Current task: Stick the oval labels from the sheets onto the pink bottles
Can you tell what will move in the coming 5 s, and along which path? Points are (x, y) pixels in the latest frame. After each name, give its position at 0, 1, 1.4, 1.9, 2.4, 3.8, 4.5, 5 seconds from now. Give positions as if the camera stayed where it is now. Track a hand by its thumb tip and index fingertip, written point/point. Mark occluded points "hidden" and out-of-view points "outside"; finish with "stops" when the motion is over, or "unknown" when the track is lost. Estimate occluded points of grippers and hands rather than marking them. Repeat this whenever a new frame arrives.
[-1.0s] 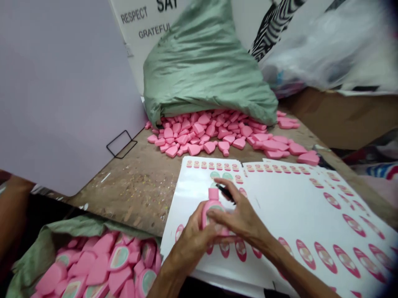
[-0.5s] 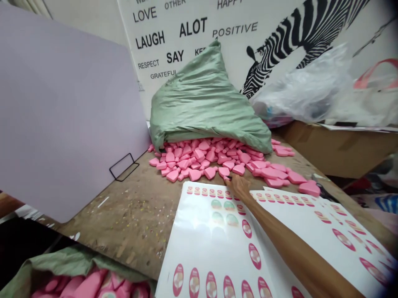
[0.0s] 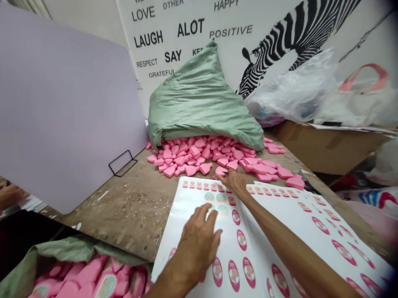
pink bottle: (221, 172) (217, 215) (219, 215) (219, 213) (218, 215) hidden hidden hidden
pink bottle: (205, 168) (205, 168) (205, 168) (205, 168) (205, 168) (205, 168) (200, 216) (202, 214)
black tweezers: (226, 175) (233, 206) (233, 207) (241, 211) (239, 214) (206, 167) (223, 201) (221, 205)
left hand: (214, 231)/(217, 214) (221, 207)/(219, 209) (223, 207)/(221, 207) (210, 200)/(224, 205) (207, 199)/(224, 207) (150, 238)/(152, 231) (202, 206)/(203, 209) (205, 205)/(203, 206)
right hand: (221, 175)/(229, 176) (232, 205)/(231, 206) (228, 207)/(231, 208) (230, 207)/(228, 206) (225, 211)/(222, 208) (201, 169)/(204, 166) (222, 201)/(221, 203) (218, 204)/(219, 206)

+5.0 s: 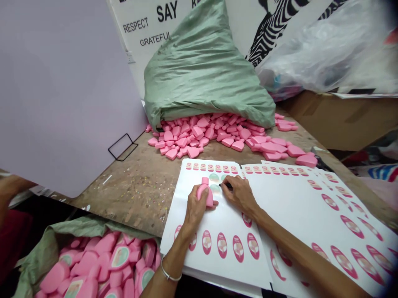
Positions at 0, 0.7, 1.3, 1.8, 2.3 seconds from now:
black tweezers: (226, 185) (226, 185) (225, 185) (236, 185) (229, 195)
green oval label: (215, 189) (215, 189) (215, 189) (218, 184) (210, 197)
left hand: (209, 186)/(207, 187) (210, 186)/(208, 187) (209, 186)/(207, 187) (197, 184)/(208, 187) (197, 185)/(214, 188)
right hand: (223, 185)/(223, 186) (222, 184)/(223, 186) (220, 185)/(222, 185) (224, 183)/(224, 182) (216, 193)/(213, 191)

